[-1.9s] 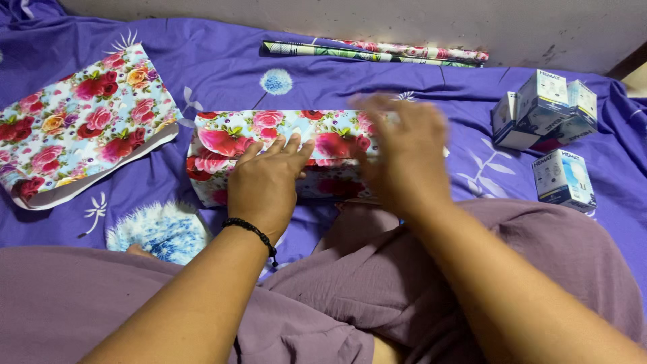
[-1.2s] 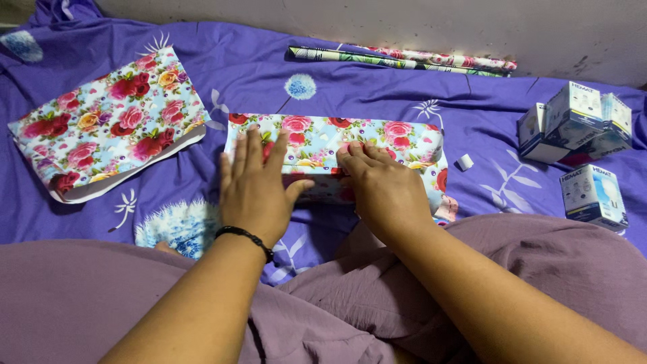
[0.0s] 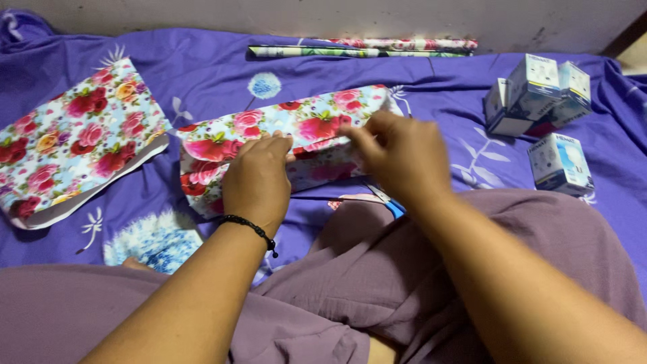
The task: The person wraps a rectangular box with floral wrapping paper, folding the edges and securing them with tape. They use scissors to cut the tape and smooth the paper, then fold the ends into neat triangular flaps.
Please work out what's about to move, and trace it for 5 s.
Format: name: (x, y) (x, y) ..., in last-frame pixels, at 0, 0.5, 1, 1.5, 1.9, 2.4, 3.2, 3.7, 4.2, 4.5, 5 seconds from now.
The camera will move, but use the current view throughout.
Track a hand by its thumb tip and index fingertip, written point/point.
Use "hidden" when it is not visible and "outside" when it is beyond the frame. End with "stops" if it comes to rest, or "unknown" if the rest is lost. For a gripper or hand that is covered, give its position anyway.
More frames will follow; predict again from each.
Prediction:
yellowish roll of clear tape: hidden hidden hidden (405, 95) (312, 99) (319, 134) (311, 156) (314, 145) (312, 151) (316, 156) (319, 154)
left hand: (277, 155)/(288, 141) (285, 153)/(291, 141) (291, 149)/(295, 132) (303, 157)/(301, 140) (300, 164)/(297, 156) (300, 150)/(287, 133) (309, 153)/(294, 151) (317, 155)/(301, 153) (316, 164)/(299, 151) (319, 170)/(300, 161) (315, 169)/(300, 161)
right hand: (350, 130)/(359, 136) (465, 185)/(486, 187) (494, 187)/(504, 197) (388, 120)/(400, 103) (330, 106)/(328, 84) (326, 140)/(344, 107) (318, 171)/(329, 133) (326, 164)/(328, 142) (323, 144)/(326, 135) (329, 140)/(336, 136) (326, 143)/(335, 143)

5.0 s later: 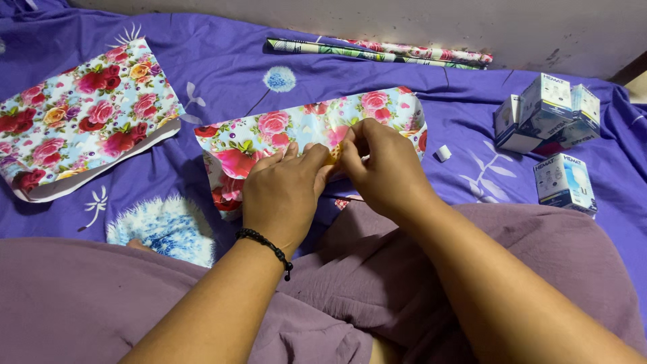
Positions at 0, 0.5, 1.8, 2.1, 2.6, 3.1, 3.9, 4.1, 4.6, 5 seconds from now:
yellowish roll of clear tape: (334, 154) (358, 133) (330, 172) (327, 172) (322, 166) (329, 167) (325, 175) (326, 177) (324, 185) (331, 189)
left hand: (328, 168)/(314, 159) (316, 177)/(315, 144) (312, 175)/(313, 158) (310, 175)/(312, 157) (303, 168)/(312, 159) (308, 171)/(313, 159) (307, 166)/(314, 158) (312, 162)/(318, 152) (310, 164)/(323, 143) (309, 164)/(324, 144)
right hand: (342, 143)/(350, 144) (369, 134)/(376, 129) (334, 145)/(334, 138) (329, 149)/(330, 146) (334, 149)/(327, 102) (325, 153)/(336, 107) (325, 144)/(339, 176) (325, 153)/(336, 182) (333, 168)/(330, 182) (331, 165)/(331, 188)

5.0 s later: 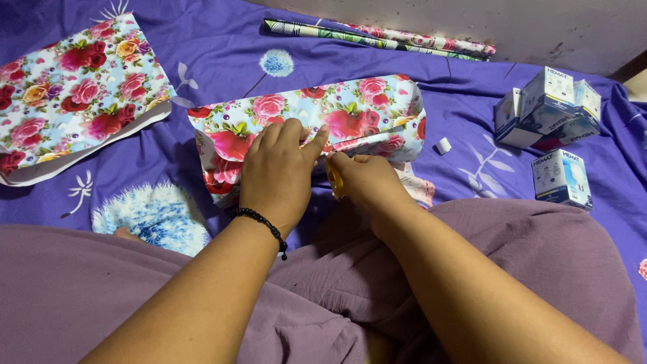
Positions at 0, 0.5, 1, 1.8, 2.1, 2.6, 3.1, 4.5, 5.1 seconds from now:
box wrapped in floral paper: (306, 134) (308, 134) (334, 126) (319, 126) stops
yellowish roll of clear tape: (335, 179) (333, 180) (376, 168) (376, 168) (376, 168) hidden hidden (323, 173) (321, 181)
blue and pink scissors: (399, 204) (399, 204) (399, 204) (362, 201) (348, 200) (375, 168) (325, 186) (372, 119) (336, 109)
left hand: (310, 153)/(326, 133) (310, 153)/(327, 129) (322, 150)/(345, 125) (387, 192)/(393, 176) (365, 211)/(369, 199) (387, 183)/(359, 202) (304, 140)/(322, 196) (312, 153)/(308, 156) (319, 157)/(313, 159)
right hand: (332, 155)/(331, 178) (329, 152)/(331, 180) (420, 157)/(426, 158) (530, 166)/(521, 142) (507, 168)/(498, 144) (434, 175)/(416, 156) (359, 194)/(352, 162) (386, 130)/(365, 128) (340, 126)/(337, 121)

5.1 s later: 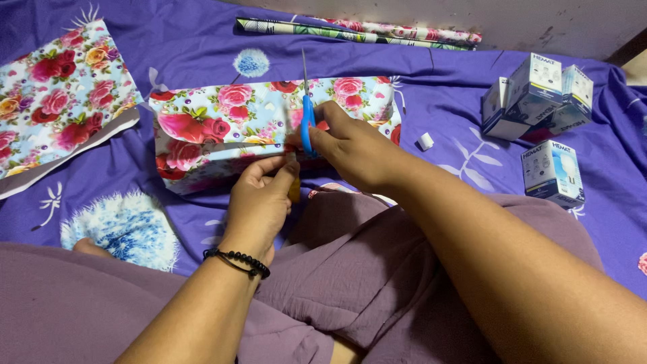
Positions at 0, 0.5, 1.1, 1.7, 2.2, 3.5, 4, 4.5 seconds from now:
yellowish roll of clear tape: (293, 187) (297, 198) (299, 194) (293, 197) (280, 204) (309, 195) (258, 205) (266, 219)
blue and pink scissors: (307, 113) (348, 166) (344, 165) (331, 123) (292, 113) (295, 116) stops
left hand: (295, 163)/(291, 164) (297, 175)/(296, 178) (293, 174)/(296, 177) (294, 175)/(297, 173) (284, 176)/(288, 174) (291, 153)/(316, 154) (264, 169)/(277, 147) (277, 179)/(284, 162)
right hand: (308, 130)/(310, 125) (360, 163)/(350, 172) (355, 160)/(347, 173) (349, 141)/(338, 113) (304, 123)/(303, 121) (372, 141)/(362, 141) (324, 139)/(313, 125) (309, 150)/(306, 144)

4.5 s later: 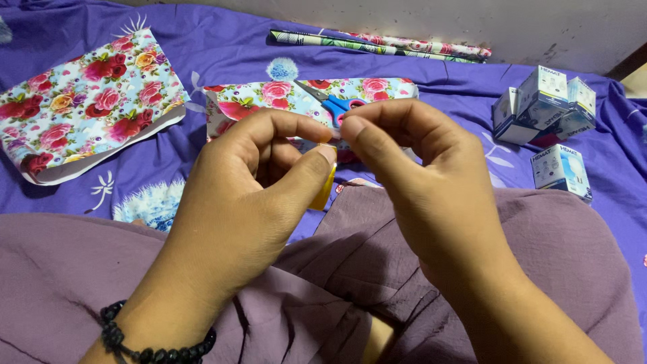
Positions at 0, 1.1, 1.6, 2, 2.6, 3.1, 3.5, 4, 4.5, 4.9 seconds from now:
yellowish roll of clear tape: (323, 184) (341, 185) (356, 143) (350, 138) (303, 171) (313, 216) (302, 222) stops
left hand: (327, 154)/(329, 141) (348, 164)/(325, 129) (345, 166)/(322, 117) (340, 162)/(312, 118) (311, 183)/(287, 157) (304, 215)/(300, 203) (213, 111)/(178, 106) (239, 139)/(236, 140) (238, 135)/(235, 132) (224, 124)/(184, 116)
right hand: (357, 127)/(350, 125) (385, 115)/(367, 128) (389, 113)/(373, 126) (388, 116)/(374, 110) (367, 148)/(356, 148) (332, 149)/(331, 152) (282, 161)/(275, 106) (275, 195)/(247, 129) (338, 184)/(360, 166) (310, 235)/(342, 192)

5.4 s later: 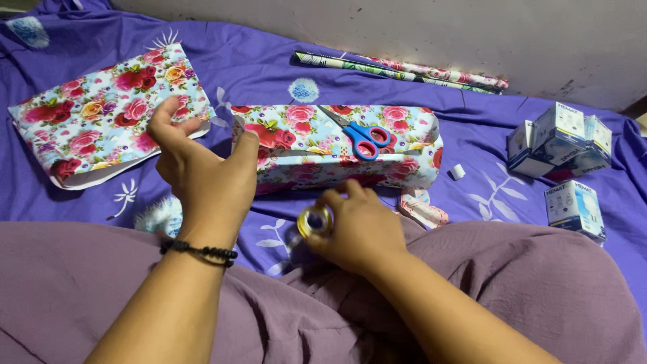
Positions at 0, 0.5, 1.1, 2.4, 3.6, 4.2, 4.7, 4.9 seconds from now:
box wrapped in floral paper: (336, 147) (350, 138) (350, 138) (350, 138) (350, 138) (350, 138) (331, 137) (331, 139)
yellowish roll of clear tape: (315, 222) (367, 123) (398, 136) (349, 159) (331, 195) (315, 177) (298, 194) (292, 179)
left hand: (249, 135)/(177, 99) (263, 145)/(291, 96) (347, 188)/(331, 94) (301, 131)/(320, 143) (309, 163)/(326, 163) (261, 125)/(206, 122) (271, 140)/(203, 132) (273, 143)/(221, 131)
right hand: (310, 241)/(319, 202) (402, 99)/(315, 149) (401, 124)/(317, 133) (370, 167)/(347, 162) (350, 154)/(339, 156) (332, 150)/(325, 162) (303, 163)/(299, 175) (298, 149)/(297, 162)

